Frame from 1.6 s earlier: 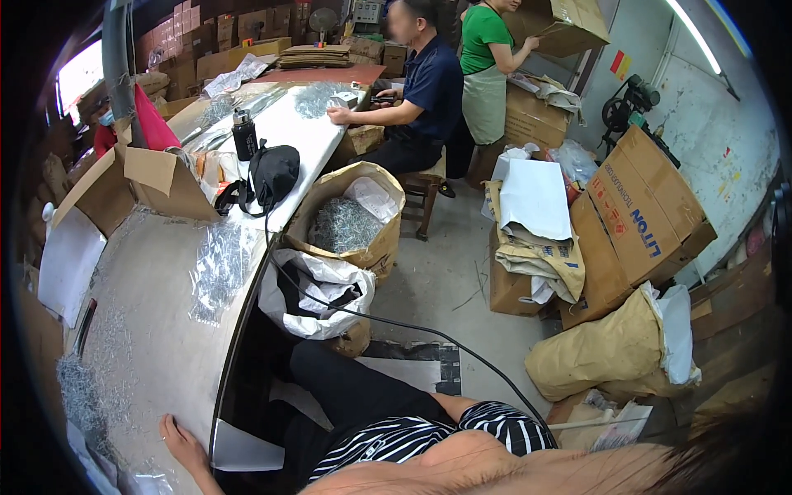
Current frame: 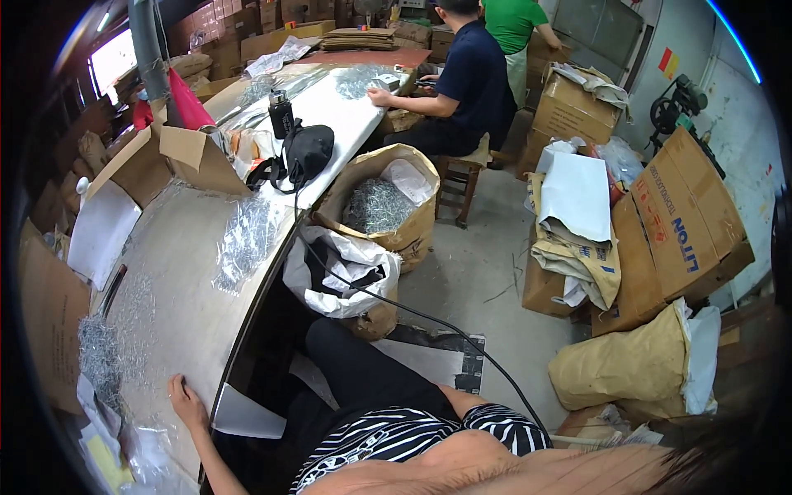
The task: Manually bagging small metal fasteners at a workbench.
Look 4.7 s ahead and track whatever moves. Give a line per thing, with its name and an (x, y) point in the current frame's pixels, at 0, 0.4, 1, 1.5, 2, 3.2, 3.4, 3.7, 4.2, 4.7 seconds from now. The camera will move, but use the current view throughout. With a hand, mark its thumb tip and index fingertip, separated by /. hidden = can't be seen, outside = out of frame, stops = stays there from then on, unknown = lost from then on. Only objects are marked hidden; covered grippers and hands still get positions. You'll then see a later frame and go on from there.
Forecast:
left hand: (185, 390)/(181, 378) (183, 392)/(179, 380) (182, 396)/(179, 383) (179, 402)/(176, 387) (179, 403)/(174, 388) (187, 392)/(181, 378) (189, 399)/(181, 385) (193, 409)/(187, 394) (218, 252)/(210, 250) (253, 210)/(253, 212)

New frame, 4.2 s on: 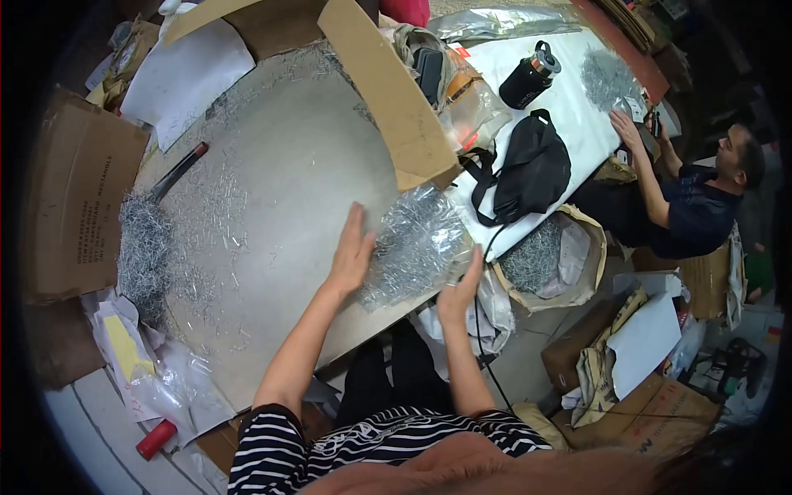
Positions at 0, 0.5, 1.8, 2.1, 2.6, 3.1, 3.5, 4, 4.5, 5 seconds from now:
bunch of clear bags filled with fasteners: (412, 245) (417, 257) (386, 271) (409, 284) (602, 262) (632, 271) (620, 277) (621, 203) (593, 109) (606, 107)
left hand: (366, 239)/(352, 213) (433, 195)/(429, 188) (409, 310)/(387, 270) (437, 319)/(413, 283) (585, 301)/(598, 266) (614, 310)/(626, 275) (601, 319)/(614, 284) (608, 243)/(613, 203) (601, 129)/(593, 106) (597, 146)/(590, 127)
right hand: (456, 264)/(478, 249) (467, 233)/(477, 217) (405, 282)/(402, 267) (430, 293)/(430, 279) (604, 274)/(608, 261) (629, 284)/(633, 273) (618, 295)/(623, 281) (622, 210)/(623, 203) (594, 107)/(590, 104) (617, 145)/(617, 135)

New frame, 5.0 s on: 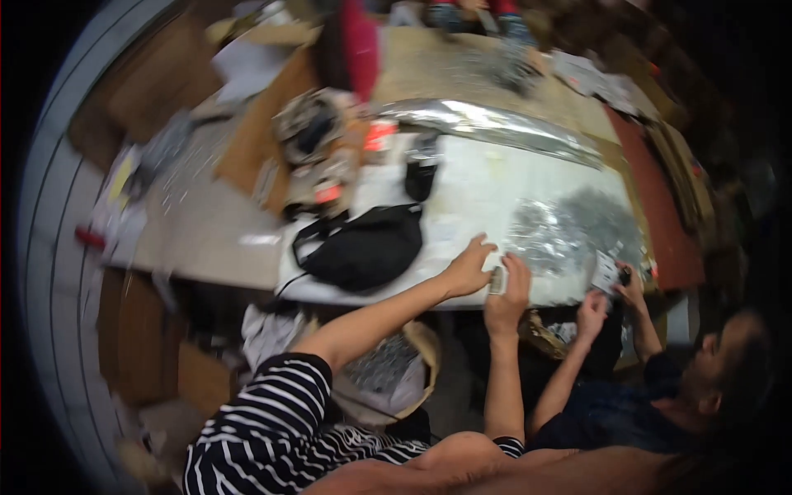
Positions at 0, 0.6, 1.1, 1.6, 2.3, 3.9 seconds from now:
scattered small metal fasteners: (165, 180) (165, 180) (165, 180) (165, 180) (165, 180) (184, 180)
left hand: (487, 270)/(491, 244) (221, 426)/(222, 423) (276, 471)/(278, 468) (268, 463)/(269, 462) (194, 387)/(197, 387) (181, 214)/(183, 195)
right hand: (496, 271)/(501, 258) (241, 287)/(232, 271) (265, 286)/(254, 253) (262, 282)/(254, 250) (245, 276)/(257, 265) (247, 143)/(249, 134)

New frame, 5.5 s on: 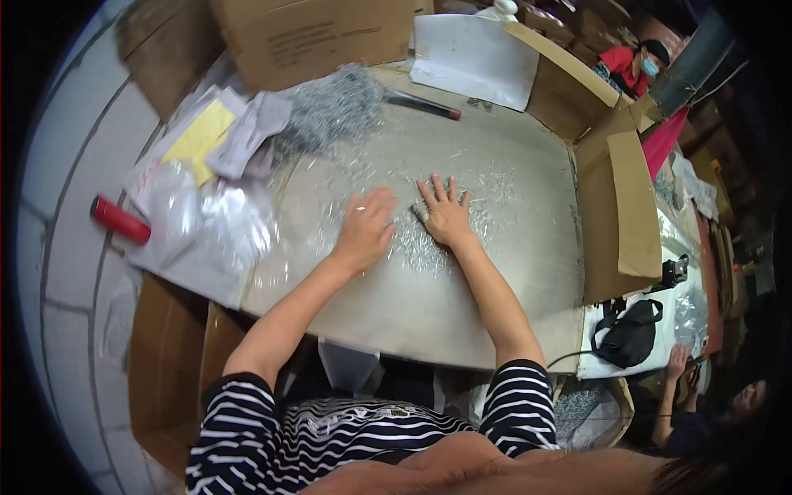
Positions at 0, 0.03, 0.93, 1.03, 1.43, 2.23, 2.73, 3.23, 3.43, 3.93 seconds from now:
small clear plastic bag: hidden hidden (263, 310) (268, 329) (278, 377) (316, 418) (340, 393) (334, 386) stops
scattered small metal fasteners: (415, 223) (415, 227) (388, 220) (383, 221) (385, 239) (385, 239) (385, 239) (393, 227) stops
left hand: (393, 227)/(396, 204) (401, 236)/(406, 218) (305, 311)/(296, 287) (302, 318)/(293, 296) (302, 334)/(305, 335) (323, 390)/(325, 386) (346, 382)/(340, 374) (344, 364)/(341, 360) (346, 361)/(351, 359) (327, 343)/(359, 367)
right hand: (417, 203)/(422, 176) (419, 209)/(423, 182) (415, 263)/(420, 236) (410, 268)/(412, 240) (328, 351)/(333, 334) (337, 392)/(334, 387) (380, 378)/(381, 373) (409, 291)/(401, 268) (415, 294)/(419, 266) (381, 351)/(379, 336)

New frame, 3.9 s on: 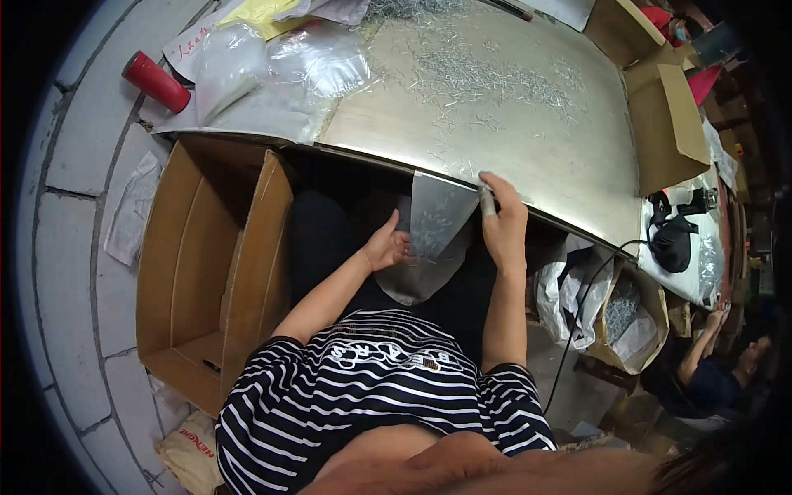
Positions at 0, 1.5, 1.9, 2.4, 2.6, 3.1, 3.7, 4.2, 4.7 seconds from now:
small clear plastic bag: (418, 247) (428, 272) (578, 209) (629, 195) stops
small clear plastic bag: hidden hidden hidden hidden hidden (376, 125) (398, 182) (409, 224) (415, 268)
left hand: (395, 210)/(427, 240) (431, 255)/(440, 261) (408, 216)/(422, 215) (405, 215)/(413, 211) (377, 159)/(383, 148) (386, 163)/(384, 136) (381, 174)/(387, 175) (404, 233)/(412, 218) (414, 252)/(416, 252)
right hand: (486, 193)/(486, 175) (442, 258)/(441, 243) (579, 206)/(580, 204) (630, 194)/(637, 184) (522, 167)/(526, 145) (493, 126)/(488, 97) (419, 186)/(421, 185) (429, 235)/(430, 231) (425, 269)/(421, 259)

